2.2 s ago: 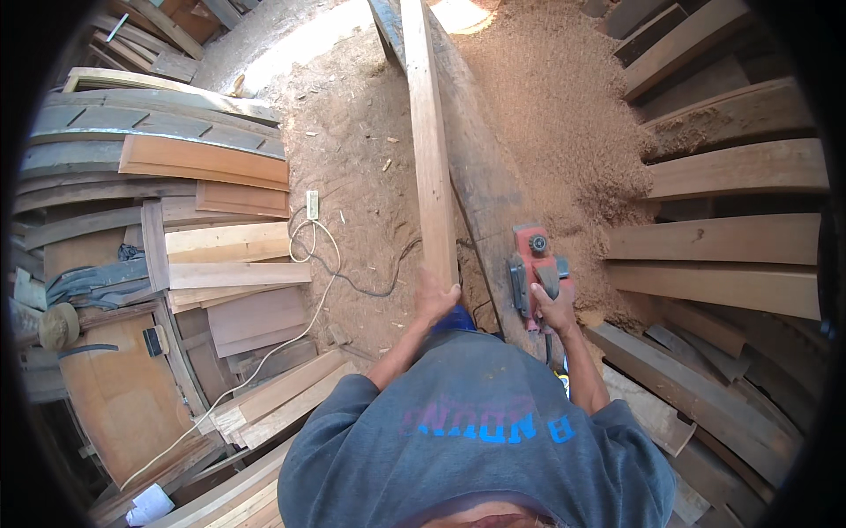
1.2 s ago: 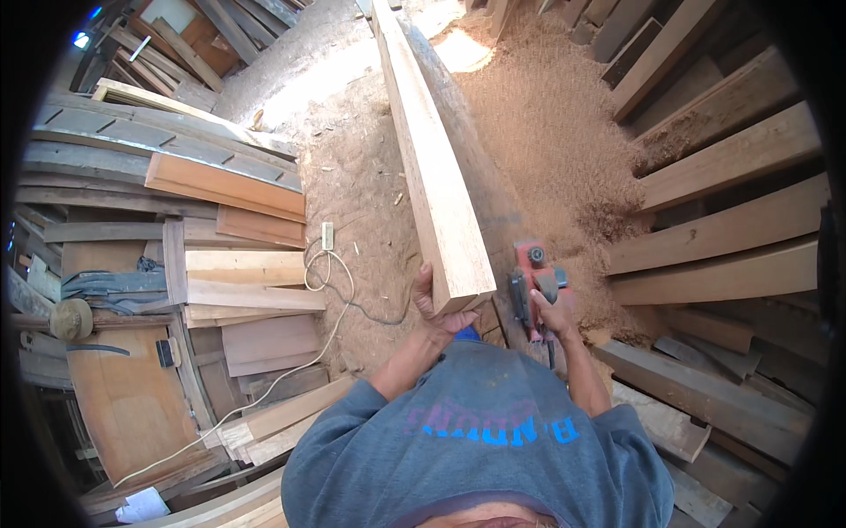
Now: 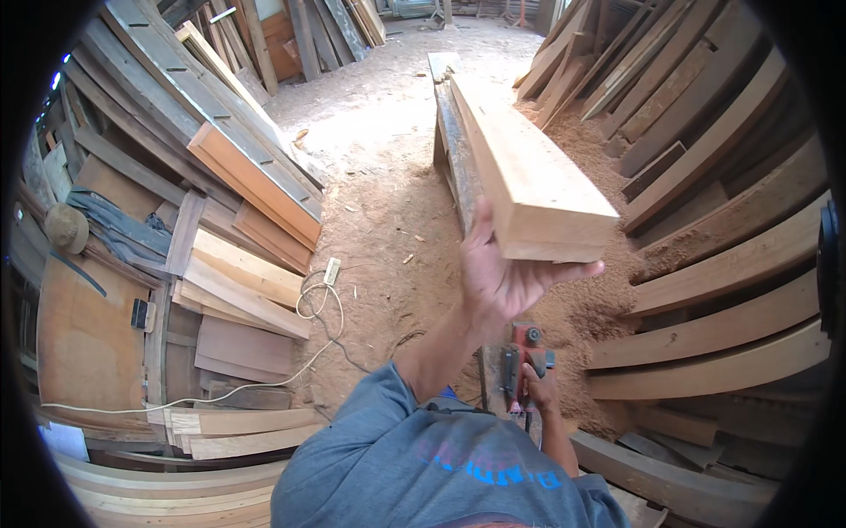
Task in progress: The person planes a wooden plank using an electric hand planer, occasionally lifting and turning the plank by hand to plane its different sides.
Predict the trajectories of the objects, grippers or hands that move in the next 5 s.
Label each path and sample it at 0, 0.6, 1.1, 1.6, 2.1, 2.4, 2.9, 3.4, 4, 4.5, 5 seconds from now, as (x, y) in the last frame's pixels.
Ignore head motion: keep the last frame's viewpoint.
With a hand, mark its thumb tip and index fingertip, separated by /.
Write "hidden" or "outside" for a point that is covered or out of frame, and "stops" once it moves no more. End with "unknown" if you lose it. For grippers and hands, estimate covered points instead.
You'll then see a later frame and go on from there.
long pale wooden plank: (509, 143) (530, 127) (469, 202) (491, 235) (484, 207) (484, 207) (484, 207) (484, 207) (487, 240) (483, 216) (483, 241)
red electric hand planer: (527, 367) (527, 367) (548, 383) (520, 360) (496, 353) (476, 252) (466, 154) (478, 246) (491, 353) (494, 271) (498, 350)
black power cord with yellow tape: (346, 354) (346, 354) (346, 354) (346, 354) (434, 308) (479, 365) (454, 273) (457, 335) (423, 323) (476, 390) (408, 335)
left hand: (474, 193)/(554, 179) (520, 157)/(582, 145) (462, 337)/(468, 341) (467, 339)/(484, 350) (474, 379)/(481, 382) (470, 420)/(479, 416) (451, 348)/(445, 337) (443, 347)/(440, 341) (460, 344)/(474, 349) (460, 344)/(475, 357) (458, 346)/(471, 356)
right hand: (526, 364)/(527, 374) (525, 366)/(527, 375) (542, 381)/(543, 384) (523, 369)/(517, 375) (489, 363)/(487, 368) (481, 242)/(480, 257) (464, 129)/(463, 144) (478, 233)/(479, 241) (485, 367)/(491, 356) (492, 259)/(490, 270) (495, 356)/(504, 345)

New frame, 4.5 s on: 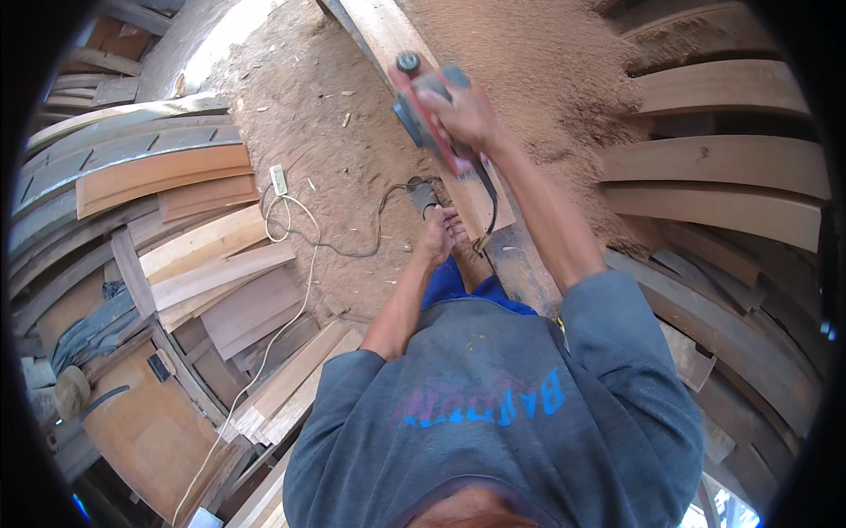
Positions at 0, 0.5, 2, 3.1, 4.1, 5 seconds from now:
long pale wooden plank: (394, 40) (410, 68) (380, 72) (310, 18) (364, 27) outside
red electric hand planer: (434, 108) (484, 213) (528, 208) (524, 210) (553, 211) (375, 50)
black power cord with yellow tape: (481, 242) (381, 205) (381, 205) (381, 205) (381, 205) (476, 206)
left hand: (438, 203)/(463, 208) (438, 203)/(459, 207) (426, 220)/(402, 211) (267, 252)/(300, 160) (445, 191)/(454, 180) (471, 238)/(469, 220)
right hand: (423, 96)/(429, 108) (482, 226)/(489, 199) (522, 216)/(529, 233) (517, 211)/(523, 231) (551, 203)/(546, 208) (368, 34)/(377, 56)

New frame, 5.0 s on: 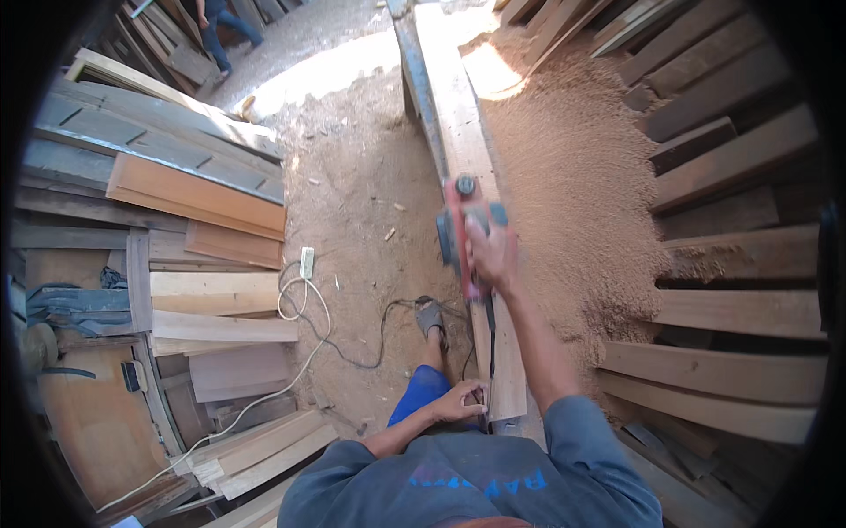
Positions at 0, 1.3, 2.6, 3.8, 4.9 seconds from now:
long pale wooden plank: (465, 145) (475, 148) (477, 197) (466, 137) (466, 143)
red electric hand planer: (471, 235) (443, 87) (452, 138) (485, 221) (502, 215)
black power cord with yellow tape: (489, 370) (454, 208) (449, 239) (468, 315) (457, 246)
left hand: (484, 409)/(485, 392) (483, 289)/(467, 280) (437, 267)/(441, 267) (437, 279)/(462, 274) (463, 286)/(472, 284)
right hand: (472, 218)/(469, 238) (438, 63)/(440, 81) (452, 123)/(455, 143) (484, 240)/(487, 234) (503, 223)/(502, 241)

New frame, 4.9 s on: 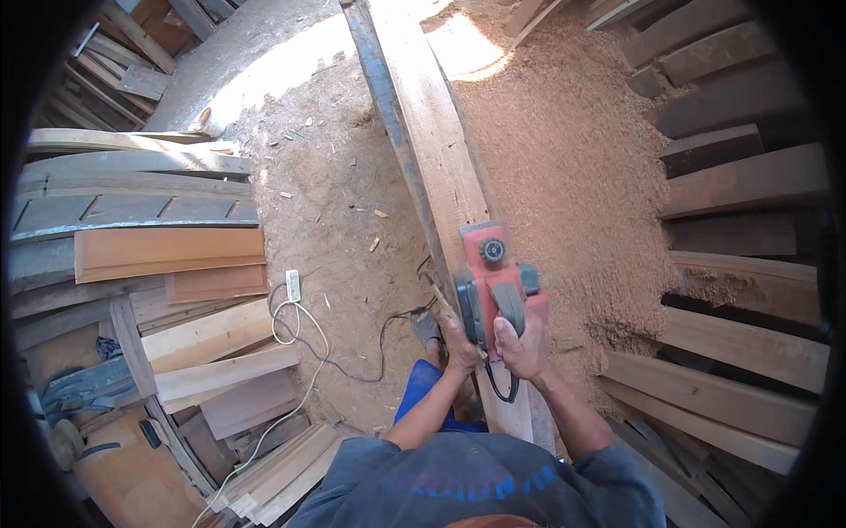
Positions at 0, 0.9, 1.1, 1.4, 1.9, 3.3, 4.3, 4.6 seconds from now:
long pale wooden plank: (447, 172) (466, 212) (453, 159) (459, 186) (446, 172) (513, 400) stops
red electric hand planer: (497, 286) (448, 115) (485, 229) (497, 280) (424, 63) (505, 379) (512, 444) (479, 323)
black power cord with yellow tape: (447, 306) (427, 217) (451, 314) (459, 328) (427, 193) (478, 400) (485, 439) (471, 393)
left hand: (457, 324)/(467, 315) (464, 319)/(446, 305) (447, 319)/(454, 304) (438, 320)/(462, 299) (468, 326)/(448, 312) (447, 410)/(455, 416) (490, 465)/(495, 453) (473, 443)/(478, 434)
right hand: (498, 301)/(498, 316) (441, 86)/(447, 107) (485, 226)/(486, 247) (496, 299)/(496, 292) (413, 32)/(422, 51) (497, 387)/(502, 379) (507, 462)/(504, 462) (486, 316)/(487, 327)

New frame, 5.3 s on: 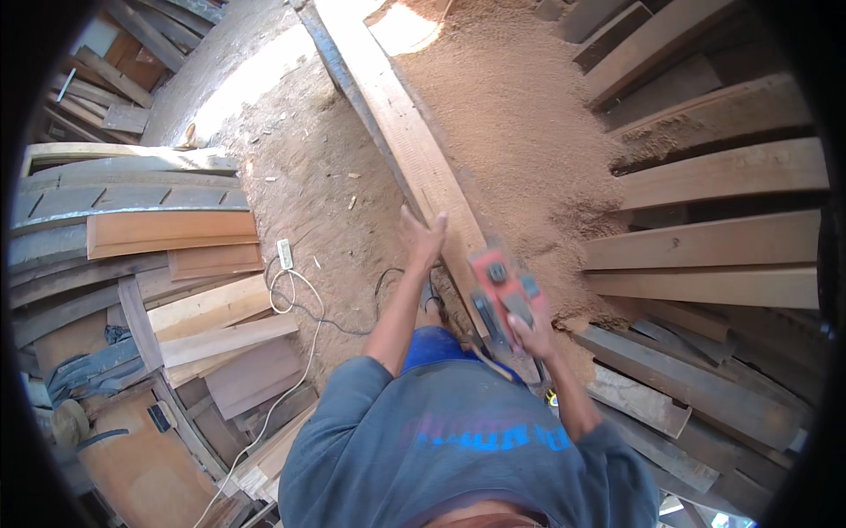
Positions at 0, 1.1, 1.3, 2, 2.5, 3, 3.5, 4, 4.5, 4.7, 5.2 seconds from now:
long pale wooden plank: (414, 152) (373, 131) (369, 124) (386, 96) (395, 97) (399, 108) (413, 119) (407, 119) (413, 107) (425, 105) (413, 108)
red electric hand planer: (506, 301) (522, 310) (522, 308) (521, 313) stops
black power cord with yellow tape: (486, 362) (382, 280) stops
left hand: (443, 218)/(403, 207) (381, 278)/(354, 266) (348, 279)/(326, 265) (328, 211)/(304, 194) (379, 128)/(358, 109) (391, 118)/(386, 94) (380, 128)/(391, 102) (378, 123)/(404, 101) (436, 219)/(414, 195) (453, 256)/(435, 227) (508, 305)/(504, 269)
right hand: (510, 314)/(513, 307) (516, 322)/(521, 323) (518, 322)/(522, 323) (521, 323)/(528, 319) (545, 284)/(556, 286) (554, 266)/(563, 268) (614, 185)/(635, 164) (600, 228)/(618, 195) (563, 276)/(583, 256) (562, 280)/(574, 265) (532, 283)/(531, 284)

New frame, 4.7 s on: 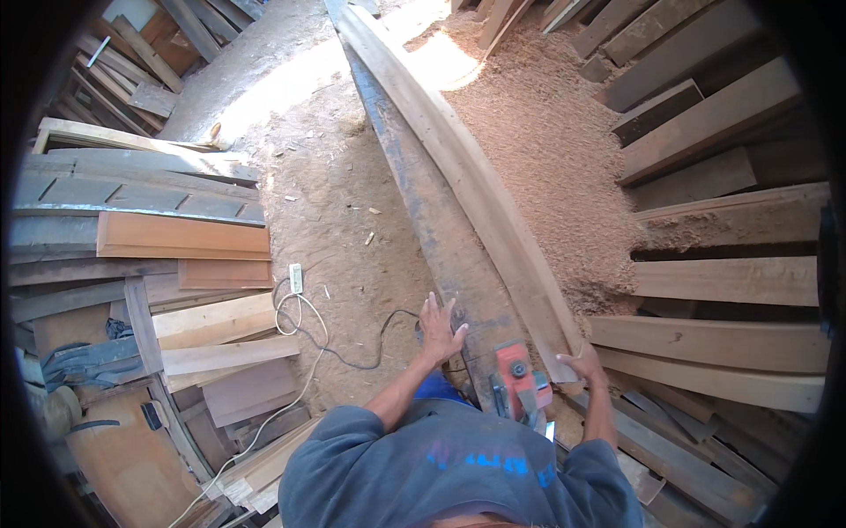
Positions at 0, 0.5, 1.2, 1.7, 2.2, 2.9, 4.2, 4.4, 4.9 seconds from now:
long pale wooden plank: (456, 165) (448, 182) (414, 204) (425, 241) (425, 269) (422, 290) (449, 253) (445, 250) (435, 215)
red electric hand planer: (521, 387) (521, 387) (512, 389) (518, 382) (519, 381) (517, 380) (535, 394) (508, 406) (465, 314)
left hand: (463, 326)/(450, 297) (509, 388)/(510, 349) (451, 373)/(422, 359) (449, 396)/(425, 373) (453, 387)/(422, 369) (441, 417)/(453, 386) (451, 362)/(457, 354) (439, 359)/(453, 350) (449, 364)/(465, 357)
right hand: (563, 358)/(577, 342) (534, 374)/(534, 369) (508, 391)/(525, 371) (516, 386)/(523, 375) (516, 385)/(523, 375) (515, 384)/(522, 371) (527, 409)/(525, 393) (511, 424)/(509, 408) (461, 320)/(477, 293)

